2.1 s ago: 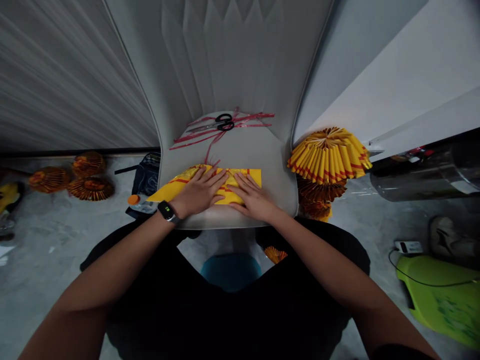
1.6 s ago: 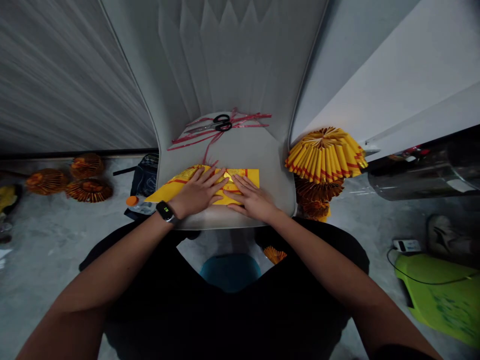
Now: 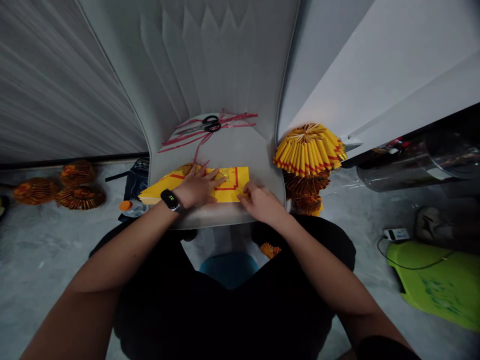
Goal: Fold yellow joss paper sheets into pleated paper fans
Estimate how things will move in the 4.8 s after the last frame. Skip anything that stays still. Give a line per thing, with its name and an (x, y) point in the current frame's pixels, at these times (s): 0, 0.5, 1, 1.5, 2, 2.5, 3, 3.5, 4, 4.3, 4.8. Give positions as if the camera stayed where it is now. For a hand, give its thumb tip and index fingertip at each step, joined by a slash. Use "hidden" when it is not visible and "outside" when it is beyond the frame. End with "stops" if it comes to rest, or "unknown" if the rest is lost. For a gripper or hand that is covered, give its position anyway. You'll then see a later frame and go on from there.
right hand: (238, 198)/(243, 194) (215, 192)/(220, 177) (167, 227)/(164, 192) (229, 180)/(236, 166) (231, 175)/(232, 164) (229, 197)/(216, 192) (225, 200)/(217, 195) (226, 201)/(217, 195) (237, 198)/(225, 198) (240, 202)/(231, 195) (248, 185)/(241, 183)

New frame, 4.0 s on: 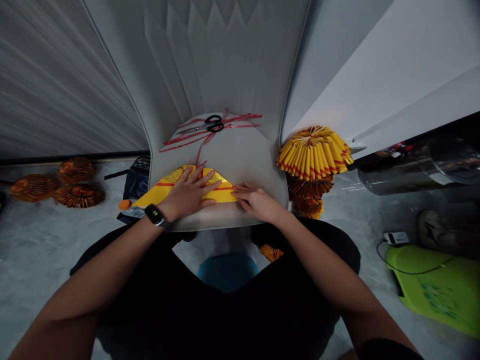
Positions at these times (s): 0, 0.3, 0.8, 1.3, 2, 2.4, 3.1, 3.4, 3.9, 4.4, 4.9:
yellow joss paper stack with red print: (193, 186) (193, 185) (195, 186) (193, 186) (194, 186) (193, 184) (198, 189) (199, 195) (205, 180) (203, 179) (206, 182)
left hand: (214, 201)/(219, 183) (214, 198)/(219, 183) (213, 199)/(218, 184) (214, 199)/(216, 184) (212, 199)/(218, 184) (213, 186)/(215, 175) (187, 186)/(180, 178) (196, 189)/(195, 181) (200, 178)/(202, 159) (201, 177)/(210, 153) (212, 175)/(215, 159)
right hand: (239, 200)/(227, 200) (242, 204)/(233, 196) (251, 188)/(244, 185) (210, 192)/(214, 173) (222, 206)/(229, 184) (245, 198)/(244, 198) (218, 186)/(222, 179) (216, 188)/(214, 181) (231, 200)/(217, 201) (221, 171)/(228, 179) (217, 180)/(228, 188)

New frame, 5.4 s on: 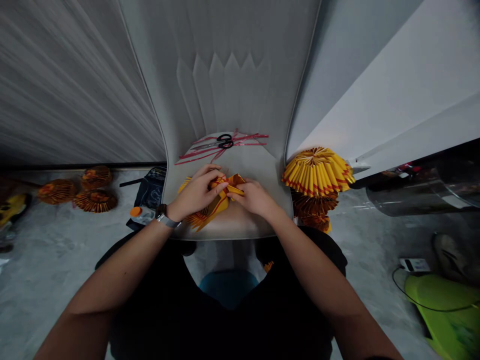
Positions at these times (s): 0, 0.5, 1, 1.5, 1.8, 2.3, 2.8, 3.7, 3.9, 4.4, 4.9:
left hand: (226, 183)/(226, 181) (225, 185)/(226, 181) (223, 183)/(226, 183) (222, 182)/(225, 183) (218, 178)/(219, 179) (217, 178)/(219, 178) (218, 179)/(220, 179) (218, 176)/(220, 176) (218, 177)/(219, 177) stops
right hand: (227, 194)/(233, 198) (225, 194)/(233, 197) (227, 193)/(234, 198) (227, 193)/(233, 197) (236, 194)/(244, 159) (232, 193)/(230, 186) (230, 198)/(236, 171) (209, 224)/(205, 217) (213, 221)/(217, 216) (232, 211)/(232, 203) (214, 218)/(197, 209)

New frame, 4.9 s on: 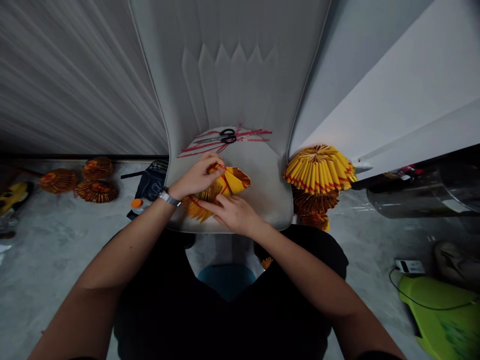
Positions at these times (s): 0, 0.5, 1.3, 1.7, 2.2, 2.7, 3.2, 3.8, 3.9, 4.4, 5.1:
yellow joss paper stack with red print: (217, 191) (216, 191) (213, 195) (213, 196) (211, 197) (210, 198) (210, 198) (209, 199) (209, 199) (210, 199) (216, 200)
left hand: (224, 170)/(224, 169) (225, 169)/(224, 172) (222, 168)/(225, 172) (222, 174)/(225, 174) (221, 182)/(225, 177) (219, 178)/(222, 177) (222, 172)/(223, 176) (223, 171)/(221, 176) (223, 170)/(221, 175) (221, 169)/(221, 174) (224, 196)/(229, 173)
right hand: (214, 212)/(199, 202) (218, 206)/(215, 202) (230, 175)/(229, 174) (227, 173)/(227, 174) (226, 175)/(227, 176) (223, 174)/(225, 177) stops

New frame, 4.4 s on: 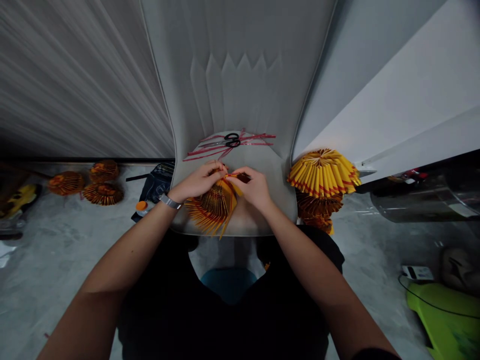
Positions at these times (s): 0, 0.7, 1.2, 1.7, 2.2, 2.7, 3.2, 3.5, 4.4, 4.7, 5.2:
left hand: (226, 172)/(227, 177) (229, 199)/(234, 177) (228, 199)/(236, 175) (223, 181)/(229, 178) (222, 176)/(229, 171) (221, 178)/(230, 171) (224, 180)/(231, 173) (226, 177)/(231, 174) (226, 178)/(231, 173) (228, 175)/(231, 174) (230, 172)/(230, 175)
right hand: (226, 177)/(229, 177) (226, 177)/(231, 178) (226, 176)/(230, 176) (226, 175)/(233, 171) (251, 205)/(230, 200) (248, 204)/(243, 202) (236, 182)/(244, 186) (233, 179)/(240, 181) (231, 176)/(234, 178) stops

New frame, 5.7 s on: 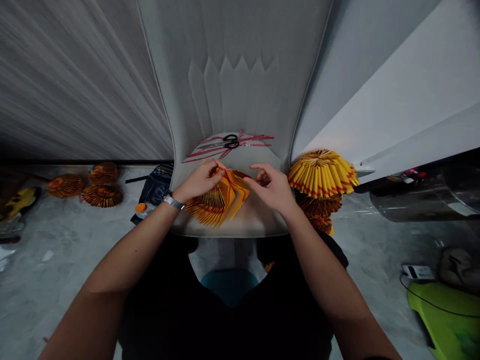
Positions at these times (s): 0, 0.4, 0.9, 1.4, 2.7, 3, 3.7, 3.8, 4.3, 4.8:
left hand: (224, 170)/(227, 172) (225, 171)/(227, 171) (229, 178)/(228, 172) (223, 174)/(227, 172) (219, 183)/(230, 174) (218, 182)/(229, 173) (227, 180)/(229, 174) (227, 178)/(230, 169) (225, 170)/(224, 171) (231, 185)/(226, 168)
right hand: (246, 178)/(248, 169) (246, 205)/(248, 199) (236, 183)/(243, 183) (234, 190)/(244, 180) (252, 193)/(245, 199) (250, 195)/(243, 194) (236, 182)/(238, 184) (234, 182)/(238, 184) (239, 184)/(238, 177) (239, 183)/(239, 182)

